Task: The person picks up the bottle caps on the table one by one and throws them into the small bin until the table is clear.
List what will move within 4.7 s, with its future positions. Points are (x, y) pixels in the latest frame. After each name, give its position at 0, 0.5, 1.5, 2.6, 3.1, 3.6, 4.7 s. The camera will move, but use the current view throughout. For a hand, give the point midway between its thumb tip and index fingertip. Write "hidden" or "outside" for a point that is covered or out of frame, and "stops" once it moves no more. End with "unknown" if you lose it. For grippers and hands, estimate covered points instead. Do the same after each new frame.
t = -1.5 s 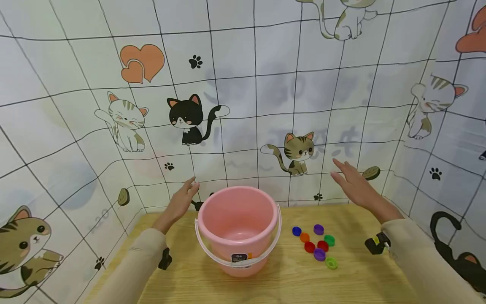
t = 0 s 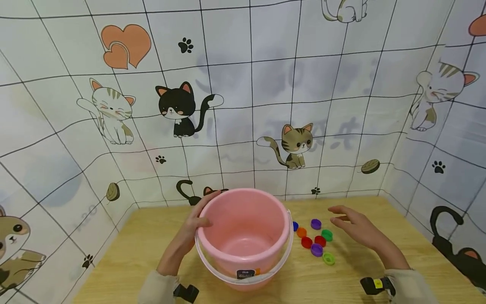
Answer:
pink plastic bucket: (245, 236) (250, 249) (252, 256) (246, 254) stops
dark green bottle cap: (327, 235) (327, 235) (327, 235) (331, 235) (329, 235) (328, 231) (323, 225)
left hand: (219, 208) (223, 218) (224, 224) (222, 217) (222, 225) stops
right hand: (332, 215) (332, 227) (325, 235) (330, 235) (329, 234) (327, 231) (321, 226)

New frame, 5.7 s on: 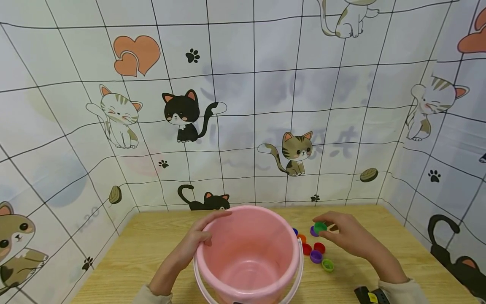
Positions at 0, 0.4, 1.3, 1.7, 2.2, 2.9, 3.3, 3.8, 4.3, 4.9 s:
dark green bottle cap: (320, 228) (320, 227) (319, 226) (320, 227) (319, 227) (319, 228) (318, 226) (314, 225) (312, 226) (311, 227)

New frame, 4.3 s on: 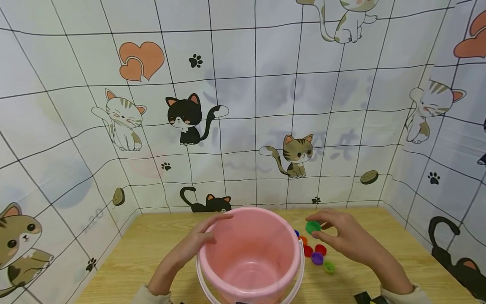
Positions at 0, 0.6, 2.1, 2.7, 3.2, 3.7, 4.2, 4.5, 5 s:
dark green bottle cap: (313, 227) (312, 228) (308, 230) (305, 231) (303, 231) (297, 226) (283, 215) (275, 205) (259, 194)
right hand: (311, 229) (309, 230) (306, 232) (304, 234) (302, 234) (296, 229) (283, 219) (275, 211) (260, 197)

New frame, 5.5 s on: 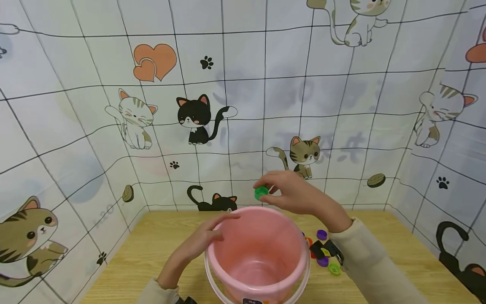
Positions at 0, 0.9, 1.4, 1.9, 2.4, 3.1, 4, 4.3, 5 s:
right hand: (261, 196) (256, 195) (259, 194) (260, 194) (260, 196) (259, 200) (262, 204) (255, 202) (274, 210)

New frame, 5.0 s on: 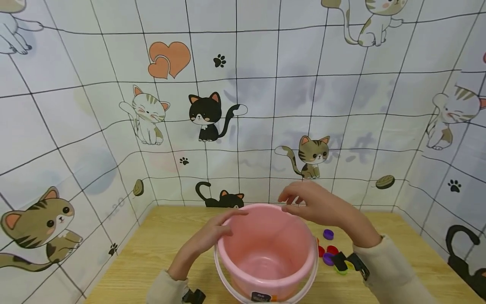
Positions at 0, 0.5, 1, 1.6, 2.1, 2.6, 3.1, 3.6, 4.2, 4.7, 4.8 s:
right hand: (284, 208) (318, 224) (320, 240) (330, 243) (330, 246) (330, 249) stops

